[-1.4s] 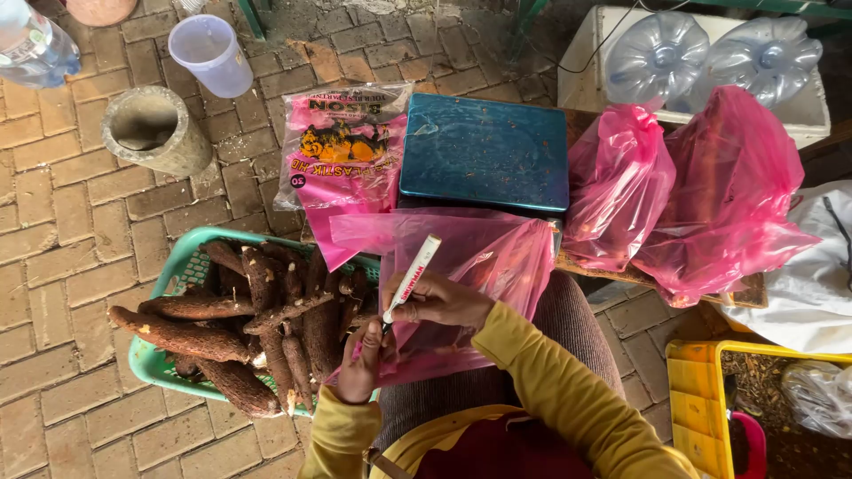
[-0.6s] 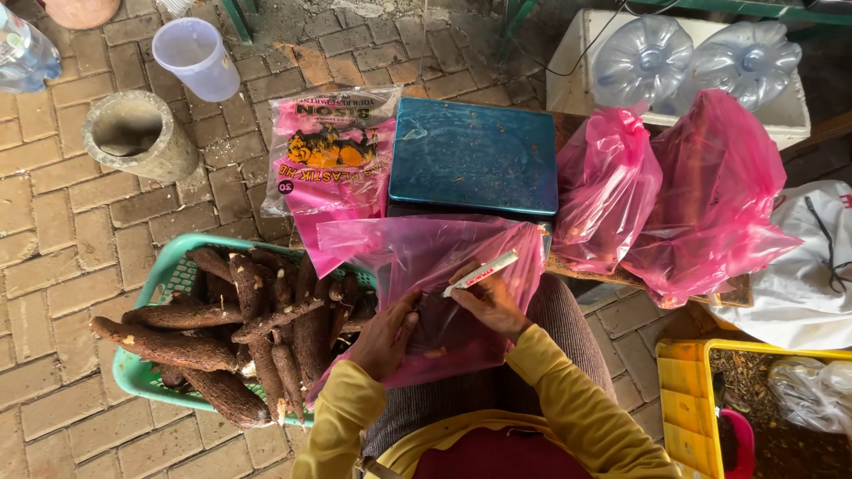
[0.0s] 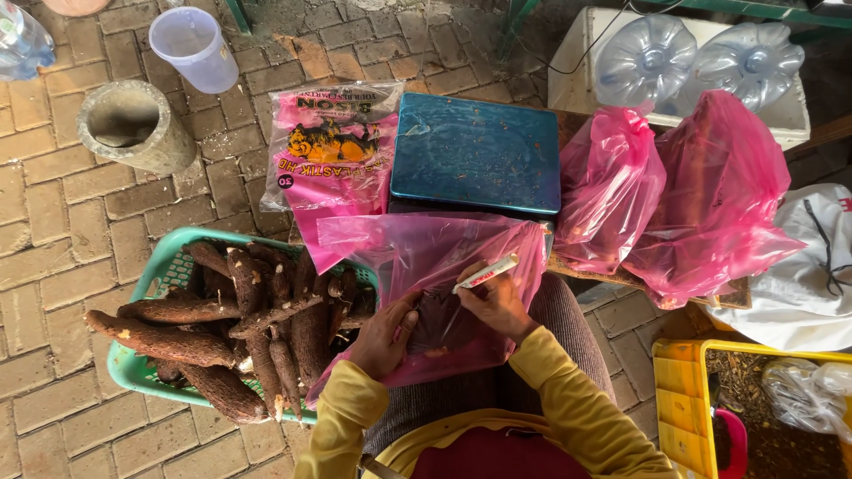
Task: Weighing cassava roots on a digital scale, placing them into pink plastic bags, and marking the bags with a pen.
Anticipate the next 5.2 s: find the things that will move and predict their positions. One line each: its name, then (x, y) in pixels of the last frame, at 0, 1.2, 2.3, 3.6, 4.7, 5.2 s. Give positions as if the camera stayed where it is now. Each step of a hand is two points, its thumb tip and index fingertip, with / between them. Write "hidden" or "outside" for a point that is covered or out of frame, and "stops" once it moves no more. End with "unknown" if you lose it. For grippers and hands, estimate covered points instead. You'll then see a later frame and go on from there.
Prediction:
white marker pen: (487, 273) (495, 269) (461, 296) hidden (572, 180) (572, 180)
pink bag of cassava: (446, 293) (440, 292) (448, 286) hidden (513, 336) (509, 323)
right hand: (458, 292)/(457, 283) (467, 286)/(468, 280) (425, 316)/(433, 314) (554, 190)/(564, 196) (612, 386)/(591, 362) (527, 341)/(514, 348)

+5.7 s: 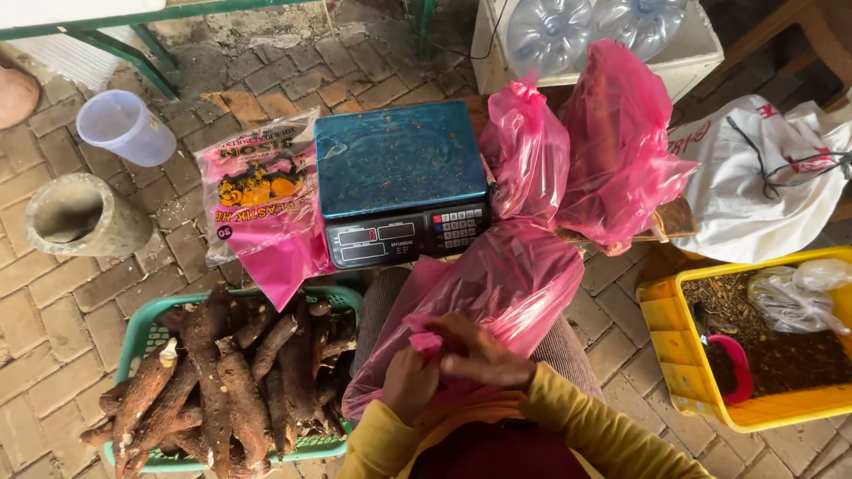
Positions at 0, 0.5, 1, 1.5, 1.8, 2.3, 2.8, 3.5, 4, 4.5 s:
left hand: (442, 358)/(434, 354) (424, 365)/(420, 368) (417, 387)/(417, 366) (400, 351)/(413, 341) (408, 347)/(418, 331) (404, 345)/(405, 339) (423, 352)/(418, 345) (425, 359)/(405, 343) (404, 354)/(394, 349) (407, 353)/(398, 346)
right hand: (439, 365)/(423, 326) (433, 369)/(413, 329) (434, 366)/(419, 359) (423, 358)/(420, 348) (432, 353)/(428, 344) (456, 382)/(458, 369) (440, 342)/(433, 343) (428, 363)/(427, 341) (426, 367)/(424, 351) (430, 363)/(432, 349)

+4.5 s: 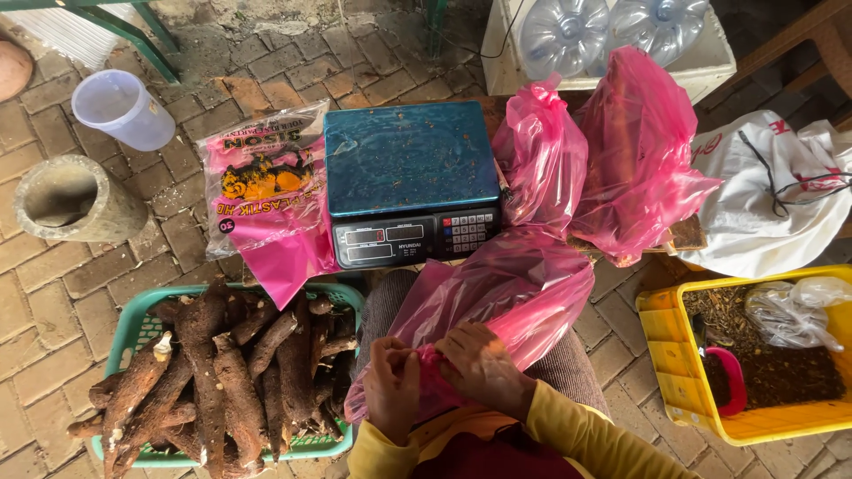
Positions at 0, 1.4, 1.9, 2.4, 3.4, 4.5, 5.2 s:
pink bag of cassava: (486, 309) hidden (565, 314) (562, 316) (506, 320) (515, 341) (565, 320)
kitchen knife: (667, 242) (667, 242) (667, 242) (597, 217) (426, 154) (305, 203) (305, 203)
right hand: (437, 365)/(440, 350) (446, 306)/(477, 283) (564, 301)/(559, 297) (653, 238)/(663, 220) (445, 213)/(442, 189) (551, 319)/(563, 307) (598, 360)/(587, 355)

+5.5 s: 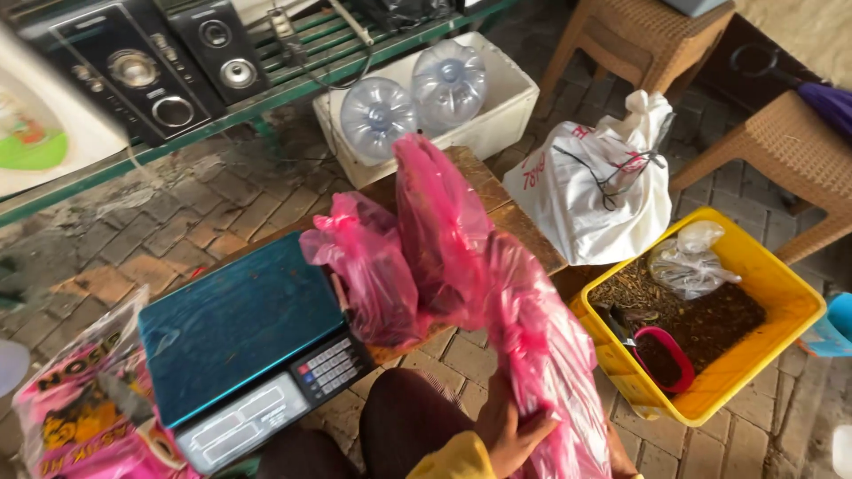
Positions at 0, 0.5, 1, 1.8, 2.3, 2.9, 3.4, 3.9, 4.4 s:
pink bag of cassava: (546, 359) (531, 219) (522, 209) (565, 247) stops
left hand: (555, 420)/(508, 361) (555, 266)/(508, 225) (550, 323)/(533, 277) (286, 463)/(283, 447) outside outside outside outside outside
right hand: (592, 417)/(588, 400) (570, 250)/(564, 223) (538, 244)/(533, 222) (376, 320)/(367, 286) (255, 371)/(257, 317) (274, 289)/(282, 249) (230, 447)/(205, 428) (245, 469)/(228, 458) (314, 266)/(313, 260)

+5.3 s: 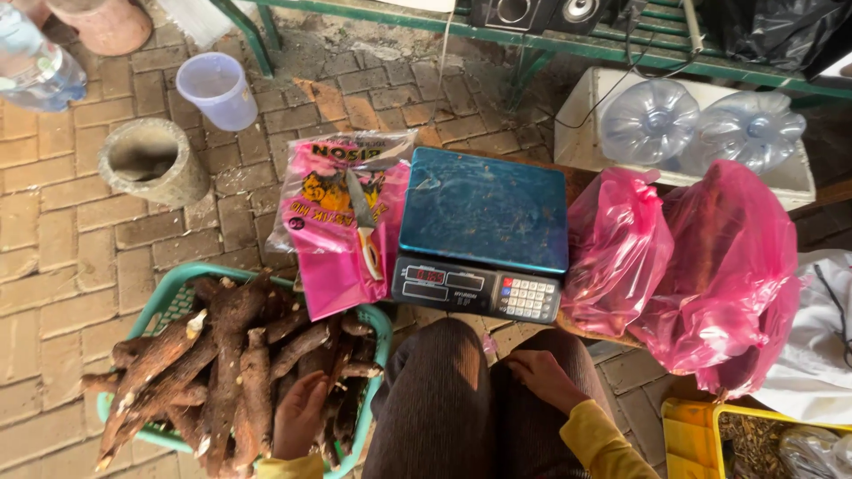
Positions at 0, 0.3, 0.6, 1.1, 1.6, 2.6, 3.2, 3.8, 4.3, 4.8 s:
long tapered cassava root: (317, 366) (317, 366) (317, 366) (311, 375) (320, 367) (351, 364) (391, 331) (484, 303) (430, 342) (450, 336)
left hand: (321, 386)/(322, 373) (259, 413)/(259, 402) (227, 440)/(230, 431) (314, 408)/(287, 396) (343, 397)/(305, 390) (327, 437)/(329, 399) (392, 418)/(396, 361) (466, 400)/(464, 349) (423, 418)/(422, 391) (446, 410)/(436, 375)
right hand: (511, 364)/(507, 361) (513, 363)/(507, 355) (513, 360)/(517, 364) (533, 361)/(515, 343) (543, 385)/(541, 377) (536, 384)/(532, 376) (512, 387)/(509, 377) (496, 408)/(500, 352) (469, 434)/(465, 382) (474, 427)/(474, 379)

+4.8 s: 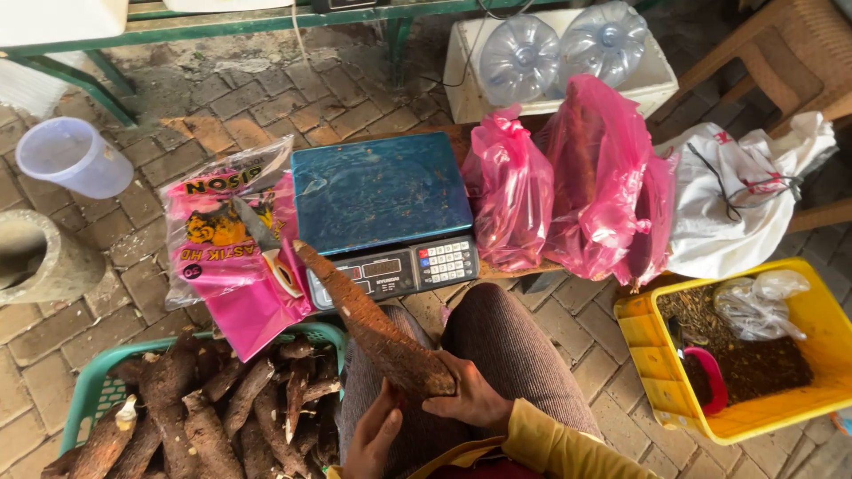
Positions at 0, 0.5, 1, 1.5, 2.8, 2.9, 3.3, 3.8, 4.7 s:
large pink bag of cassava: (595, 178) (593, 165) (607, 152) (581, 169) (589, 203) stops
long tapered cassava root: (379, 330) (380, 362) (381, 361) (380, 360) (426, 176) (425, 181) stops
left hand: (399, 401)/(388, 371) (412, 388)/(384, 359) (406, 381)/(375, 360) (405, 378)/(378, 356) outside outside outside outside (275, 451)/outside
right hand: (427, 408)/(419, 362) (591, 242)/(638, 225) (656, 116)/(644, 138) (596, 188)/(593, 201) (427, 205)/(452, 189) (427, 205)/(448, 187) (435, 216)/(462, 180) (446, 216)/(472, 176) (493, 244)/(495, 233)

